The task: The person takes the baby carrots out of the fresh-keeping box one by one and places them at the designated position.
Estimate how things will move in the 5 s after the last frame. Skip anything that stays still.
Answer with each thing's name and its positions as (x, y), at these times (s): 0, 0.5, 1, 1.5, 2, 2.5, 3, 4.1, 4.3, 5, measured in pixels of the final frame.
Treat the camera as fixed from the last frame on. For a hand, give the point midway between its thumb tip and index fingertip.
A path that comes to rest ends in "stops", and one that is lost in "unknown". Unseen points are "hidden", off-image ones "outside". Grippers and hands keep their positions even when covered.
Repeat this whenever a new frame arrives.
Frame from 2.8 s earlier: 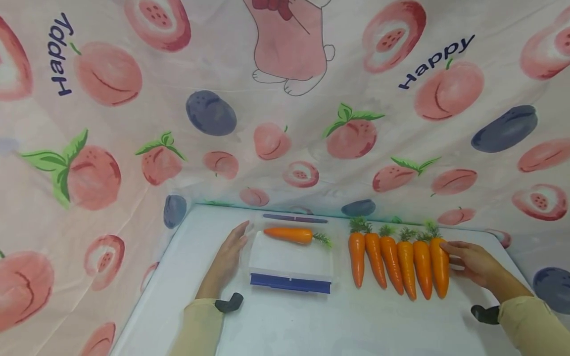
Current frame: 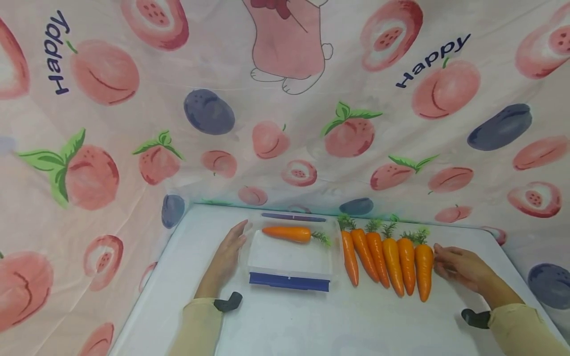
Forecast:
orange carrot with green top: (289, 233) (289, 233) (289, 233) (289, 233) (289, 233) (289, 233) (289, 233) (282, 244) (280, 243) (283, 240)
right hand: (436, 247) (424, 234) (398, 218) (357, 210) (318, 211) (296, 218) (288, 224) (282, 245) (284, 246) (288, 243)

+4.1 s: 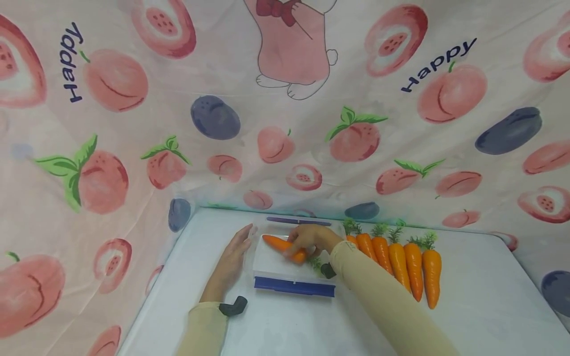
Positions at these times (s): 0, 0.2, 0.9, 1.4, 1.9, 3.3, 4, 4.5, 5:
orange carrot with green top: (287, 248) (285, 247) (288, 244) (296, 237) (312, 227) (392, 231) (435, 250) (459, 264) (457, 276)
right hand: (287, 249) (288, 250) (293, 247) (302, 239) (316, 230) (401, 233) (451, 240) (467, 243) (461, 248)

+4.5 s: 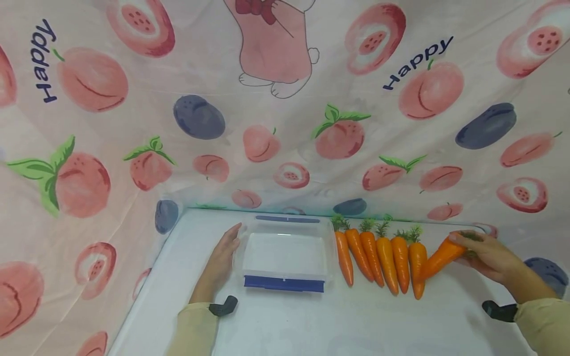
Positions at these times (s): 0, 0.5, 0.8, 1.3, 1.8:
orange carrot with green top: (443, 256) (441, 268) (435, 271) stops
right hand: (450, 236) (445, 240) (438, 244) (442, 242) (442, 240)

